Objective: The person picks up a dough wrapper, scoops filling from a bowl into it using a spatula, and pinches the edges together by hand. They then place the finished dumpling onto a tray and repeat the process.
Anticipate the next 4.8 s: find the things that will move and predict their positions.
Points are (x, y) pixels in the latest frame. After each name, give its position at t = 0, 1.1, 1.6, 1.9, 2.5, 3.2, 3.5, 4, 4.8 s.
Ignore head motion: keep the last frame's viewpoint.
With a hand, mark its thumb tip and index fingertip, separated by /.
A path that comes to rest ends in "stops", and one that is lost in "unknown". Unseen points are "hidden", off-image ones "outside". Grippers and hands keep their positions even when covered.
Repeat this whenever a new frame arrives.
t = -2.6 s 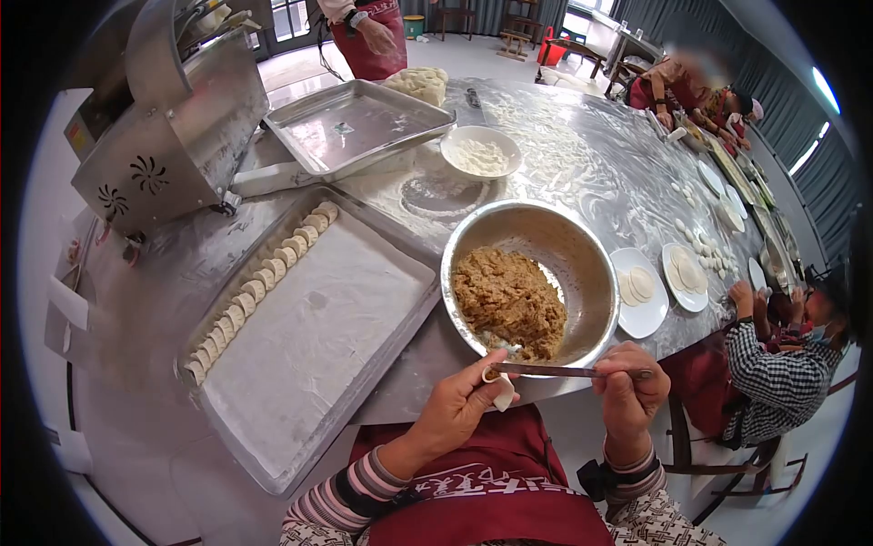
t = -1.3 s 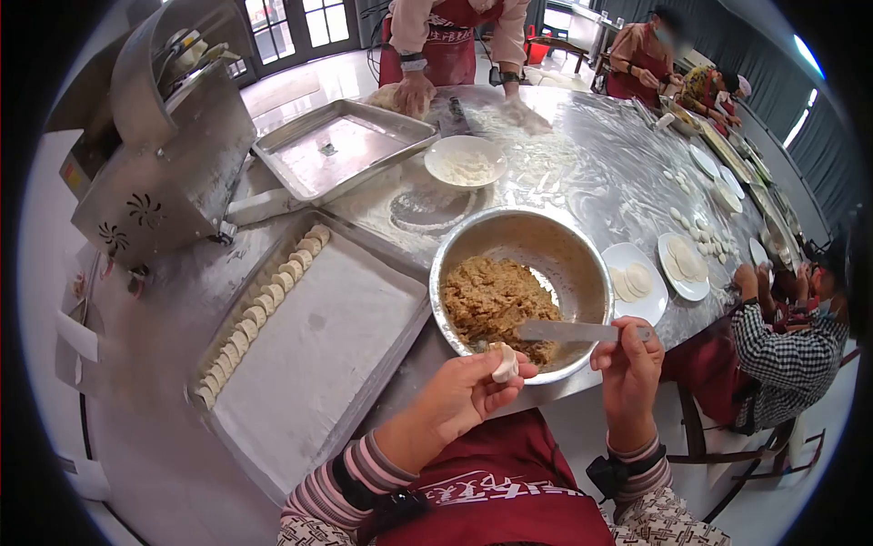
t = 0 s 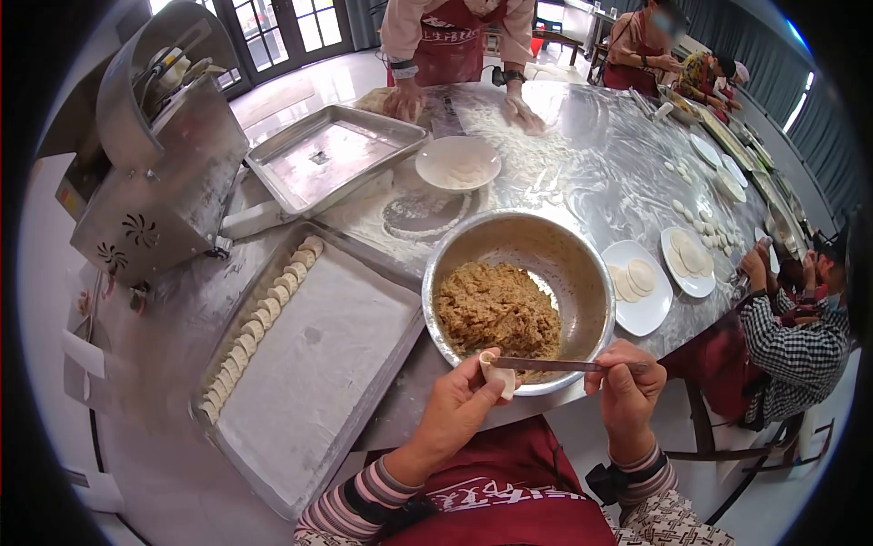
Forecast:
metal spatula: (559, 366) (559, 369) (577, 338) (566, 371) (559, 369) (577, 355) stops
dumpling wrapper with filling: (498, 373) (497, 378) (493, 380) (492, 381) (491, 385) (493, 401) (487, 404) (480, 405) hidden
left hand: (501, 381)/(501, 354) (496, 382)/(497, 348) (496, 382)/(496, 347) (494, 385)/(495, 352) (493, 385)/(495, 355) (497, 409)/(499, 370) (496, 415)/(495, 371) (483, 417)/(480, 368) (486, 419)/(495, 398)
right hand: (616, 367)/(603, 360) (611, 376)/(596, 365) (614, 349)/(606, 342) (621, 378)/(609, 369) (602, 378)/(592, 372) (582, 363)/(590, 347) (496, 413)/(503, 389) (482, 418)/(479, 413) (465, 421)/(457, 407)

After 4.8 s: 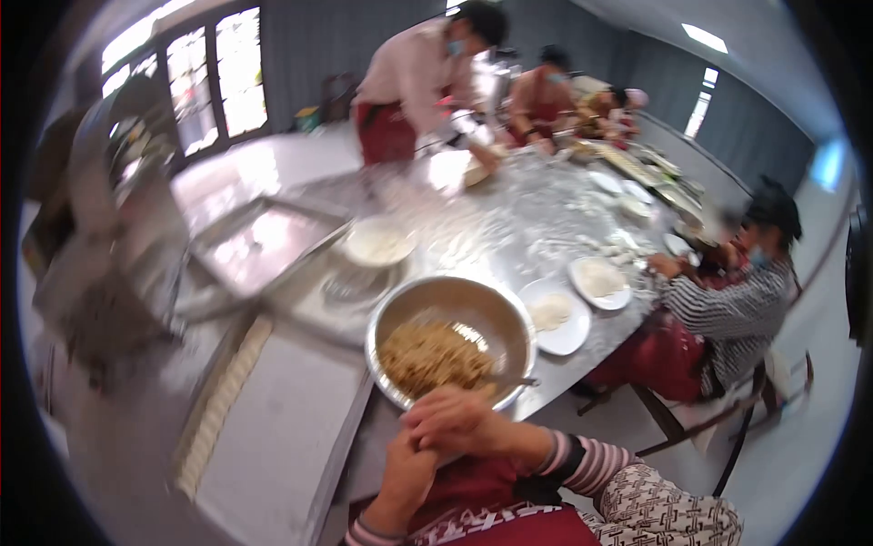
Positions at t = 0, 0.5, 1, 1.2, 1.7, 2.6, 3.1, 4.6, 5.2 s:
dumpling wrapper with filling: hidden hidden hidden (426, 433) (425, 430) (305, 432) (256, 449) (393, 394) (388, 403)
left hand: (446, 442)/(449, 422) (441, 440)/(444, 420) (449, 435)/(446, 416) (441, 436)/(433, 412) (432, 434)/(429, 410) (311, 439)/(305, 416) (256, 451)/(265, 437) (362, 369)/(404, 364) (358, 377)/(396, 373)
right hand: (428, 443)/(418, 431) (427, 446)/(418, 437) (434, 444)/(425, 432) (430, 447)/(414, 421) (437, 449)/(417, 410) (383, 251)/(384, 259) (404, 239)/(407, 236) (405, 386)/(393, 383) (395, 424)/(381, 421)

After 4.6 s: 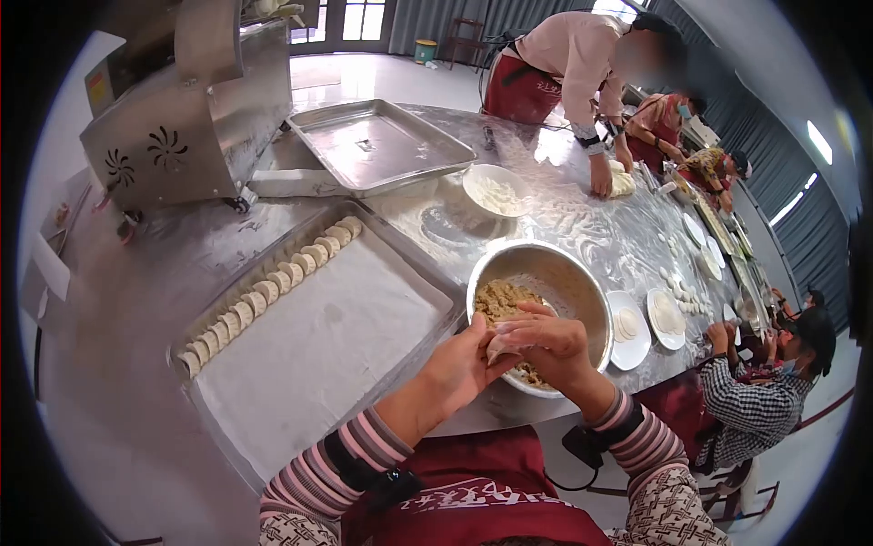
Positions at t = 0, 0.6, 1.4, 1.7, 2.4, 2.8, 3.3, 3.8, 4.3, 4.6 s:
dumpling wrapper with filling: (496, 348) (488, 355) (477, 364) (470, 361) (489, 363) (498, 362) (495, 365) (495, 371) hidden hidden
left hand: (475, 312)/(514, 322) (470, 319)/(502, 328) (450, 332)/(489, 337) (448, 336)/(484, 337) (471, 345)/(494, 336) (478, 346)/(501, 336) (471, 344)/(499, 337) (467, 335)/(505, 340) (470, 324)/(511, 338) (466, 317)/(508, 337)
right hand: (514, 345)/(507, 338) (485, 378)/(476, 372) (480, 376)/(468, 363) (485, 369)/(474, 358) (497, 363)/(492, 350) (512, 359)/(509, 344) (511, 361)/(506, 347) (509, 365)/(499, 354) (501, 375)/(486, 370) (494, 384)/(482, 377)

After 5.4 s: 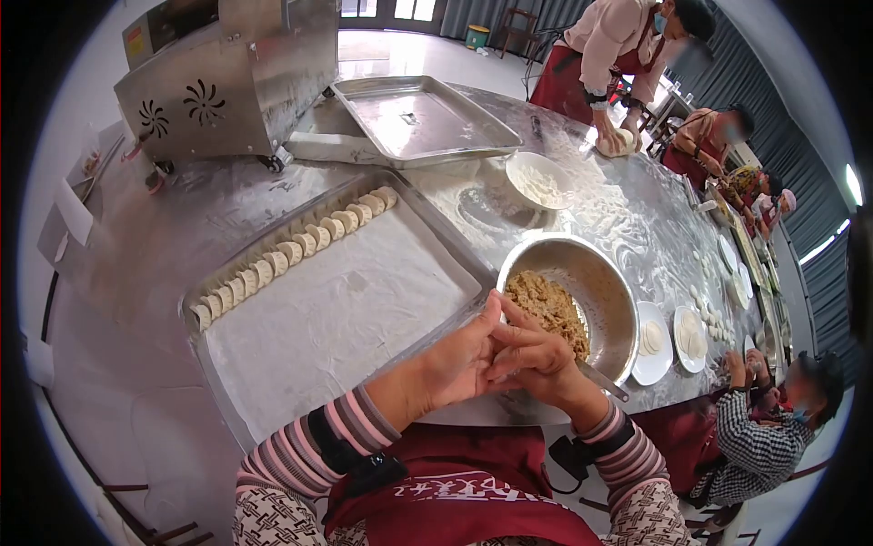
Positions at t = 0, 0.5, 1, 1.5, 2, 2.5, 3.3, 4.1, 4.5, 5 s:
dumpling wrapper with filling: hidden hidden (500, 352) (495, 350) (409, 342) (250, 346) (254, 343) (235, 355) (230, 359) (225, 353)
paper-lined metal tray of dumplings: (336, 303) (336, 303) (336, 303) (336, 303) (336, 303) (336, 303) (310, 318) stops
left hand: (491, 293)/(540, 328) (483, 301)/(533, 327) (465, 311)/(517, 321) (454, 314)/(511, 321) (430, 356)/(426, 326) (252, 355)/(255, 340) (216, 374)/(201, 359) (237, 391)/(221, 378) stops
right hand: (503, 385)/(490, 372) (499, 373)/(489, 356) (503, 359)/(496, 345) (509, 351)/(514, 332) (521, 355)/(534, 321) (494, 390)/(486, 373) (258, 338)/(267, 323) (232, 356)/(229, 350) (228, 361)/(223, 357) (231, 359)/(223, 345)

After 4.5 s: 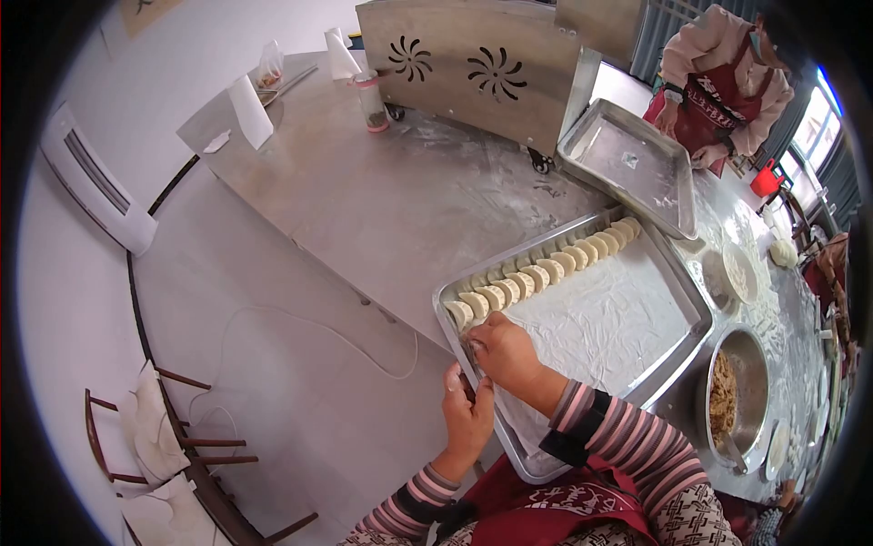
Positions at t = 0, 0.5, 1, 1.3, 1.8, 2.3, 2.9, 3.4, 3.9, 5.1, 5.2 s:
round dough wrapper: hidden hidden hidden (764, 436) (764, 436) (760, 433) (763, 432) (748, 417) (711, 396) (688, 414) (688, 418)
paper-lined metal tray of dumplings: (576, 332) (576, 332) (596, 326) stops
left hand: (487, 379)/(468, 359) (485, 379)/(468, 359) (459, 385)/(435, 368) (597, 404)/(582, 372) (720, 436)/(728, 408) (712, 431)/(725, 413) (727, 435)/(737, 418) (759, 410)/(760, 413) (722, 390)/(724, 391) (701, 405)/(695, 400) (701, 408)/(696, 402)
right hand: (478, 344)/(471, 337) (494, 346)/(488, 329) (748, 408)/(759, 387) (773, 486)/(768, 489) (738, 458)/(735, 464) (768, 435)/(769, 435) (768, 433)/(769, 433) (748, 435)/(754, 429) (735, 475)/(747, 464) (752, 440)/(756, 434) (756, 446)/(760, 441)

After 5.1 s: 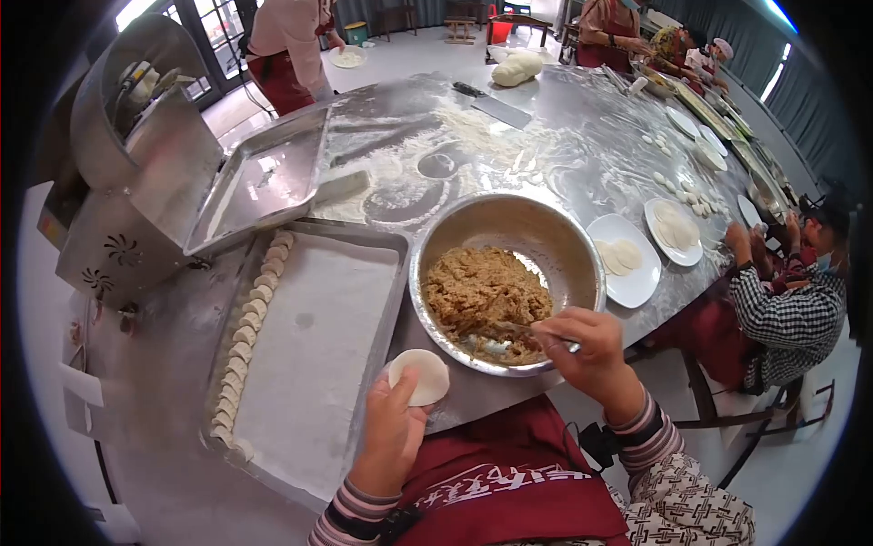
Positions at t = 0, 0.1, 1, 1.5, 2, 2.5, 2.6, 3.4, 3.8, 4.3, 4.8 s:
metal spatula: (543, 337) (563, 328) (524, 341) (522, 323) (515, 324) (520, 303) (514, 317) (495, 350) (500, 352) (540, 323) (524, 331)
round dough wrapper: (419, 377) (421, 381) (429, 383) (416, 377) (412, 375) (436, 339) (447, 335) (456, 322) (462, 326) (471, 347) (453, 332)
left hand: (410, 368)/(415, 357) (410, 371)/(416, 359) (411, 371)/(424, 358) (396, 366)/(411, 353) (394, 364)/(406, 350) (396, 318)/(434, 309) (399, 314)/(444, 303) (412, 306)/(450, 289) (412, 309)/(454, 293) (417, 316)/(480, 316) (400, 317)/(450, 302)
right hand: (542, 337)/(540, 329) (566, 332)/(564, 323) (528, 342)/(524, 337) (526, 319)/(521, 315) (517, 320)/(511, 319) (544, 301)/(534, 294) (543, 323)/(536, 310) (514, 395)/(508, 390) (532, 388)/(528, 379) (569, 303)/(565, 299) (556, 347)/(550, 338)

